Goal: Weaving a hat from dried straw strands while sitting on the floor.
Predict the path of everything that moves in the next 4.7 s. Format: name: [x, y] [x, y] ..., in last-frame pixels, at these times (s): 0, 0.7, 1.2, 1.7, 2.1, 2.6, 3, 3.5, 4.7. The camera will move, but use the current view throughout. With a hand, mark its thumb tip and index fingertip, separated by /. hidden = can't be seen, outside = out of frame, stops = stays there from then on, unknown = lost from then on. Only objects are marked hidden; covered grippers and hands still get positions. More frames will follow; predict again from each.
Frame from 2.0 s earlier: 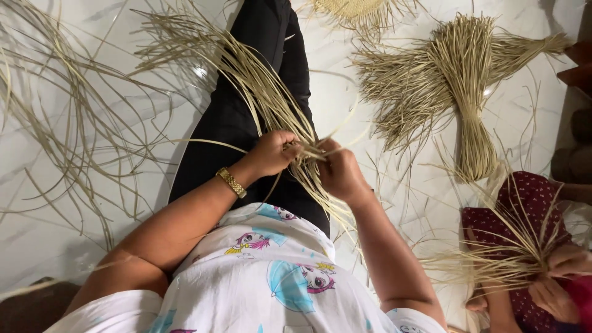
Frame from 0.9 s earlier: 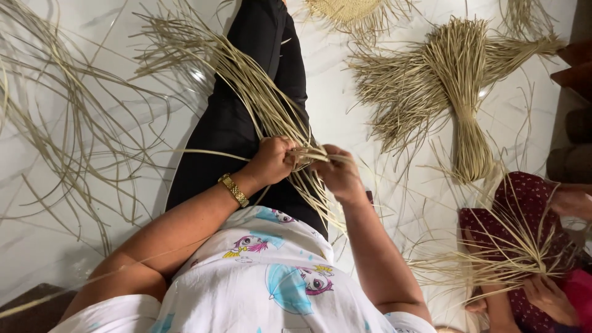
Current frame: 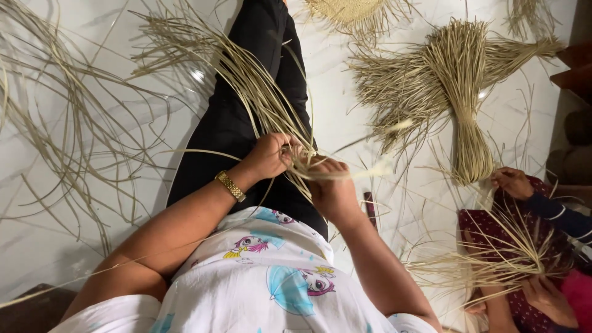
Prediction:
left hand: [295, 154]/[301, 148] [305, 150]/[296, 148] [298, 140]/[293, 140] [296, 138]/[294, 139] [298, 146]/[290, 148] [296, 144]/[289, 148] [300, 147]/[291, 150] [294, 161]/[293, 156] [303, 154]/[301, 152]

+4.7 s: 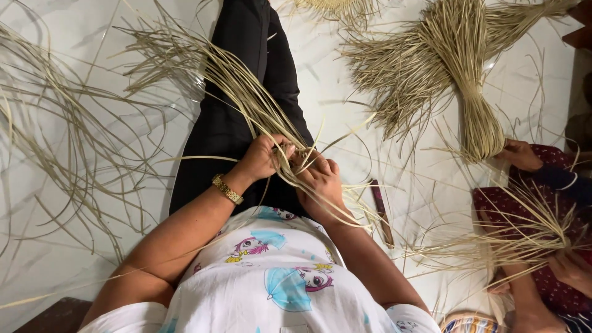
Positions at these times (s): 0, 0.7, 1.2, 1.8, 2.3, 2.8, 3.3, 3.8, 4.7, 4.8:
left hand: [296, 149]/[294, 147] [302, 148]/[294, 148] [294, 156]/[290, 154] [297, 157]/[285, 162] [296, 144]/[293, 145] [297, 150]/[297, 143] [294, 158]/[284, 159] [298, 161]/[288, 155] [288, 162]/[297, 140] [290, 161]/[298, 145]
right hand: [293, 175]/[292, 170] [302, 163]/[300, 158] [303, 157]/[301, 150] [296, 141]/[301, 137] [301, 169]/[297, 163] [300, 166]/[297, 164] [309, 160]/[303, 155] [295, 145]/[295, 142] [307, 173]/[301, 168] [308, 171]/[303, 167]

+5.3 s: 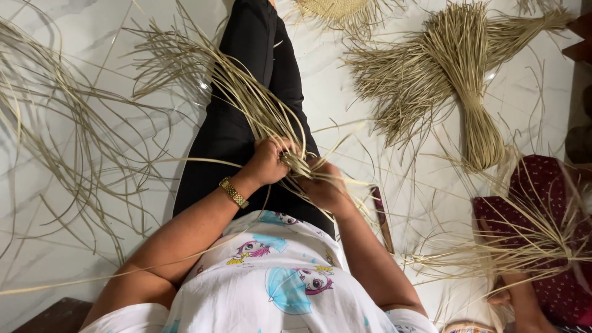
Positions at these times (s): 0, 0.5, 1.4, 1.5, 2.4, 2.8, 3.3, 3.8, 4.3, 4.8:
partly woven bunch of straw strands: [294, 159] [298, 157] [298, 161] [298, 161] [298, 158] [298, 149] [299, 147] [290, 136] [296, 132] [295, 145]
left hand: [295, 166]/[301, 153] [304, 168]/[297, 156] [297, 164]/[293, 155] [296, 165]/[292, 156] [296, 158]/[297, 148] [308, 153]/[309, 142] [305, 146]/[306, 140] [298, 133]/[299, 132] [301, 124]/[303, 127] [277, 93]/[281, 118]
right hand: [296, 173]/[303, 169] [310, 158]/[305, 152] [304, 176]/[304, 175] [307, 178]/[306, 180] [308, 179]/[310, 181] [288, 199]/[306, 155] [299, 168]/[299, 166] [346, 264]/[356, 270] [357, 281]/[367, 286] [391, 258]/[399, 242]

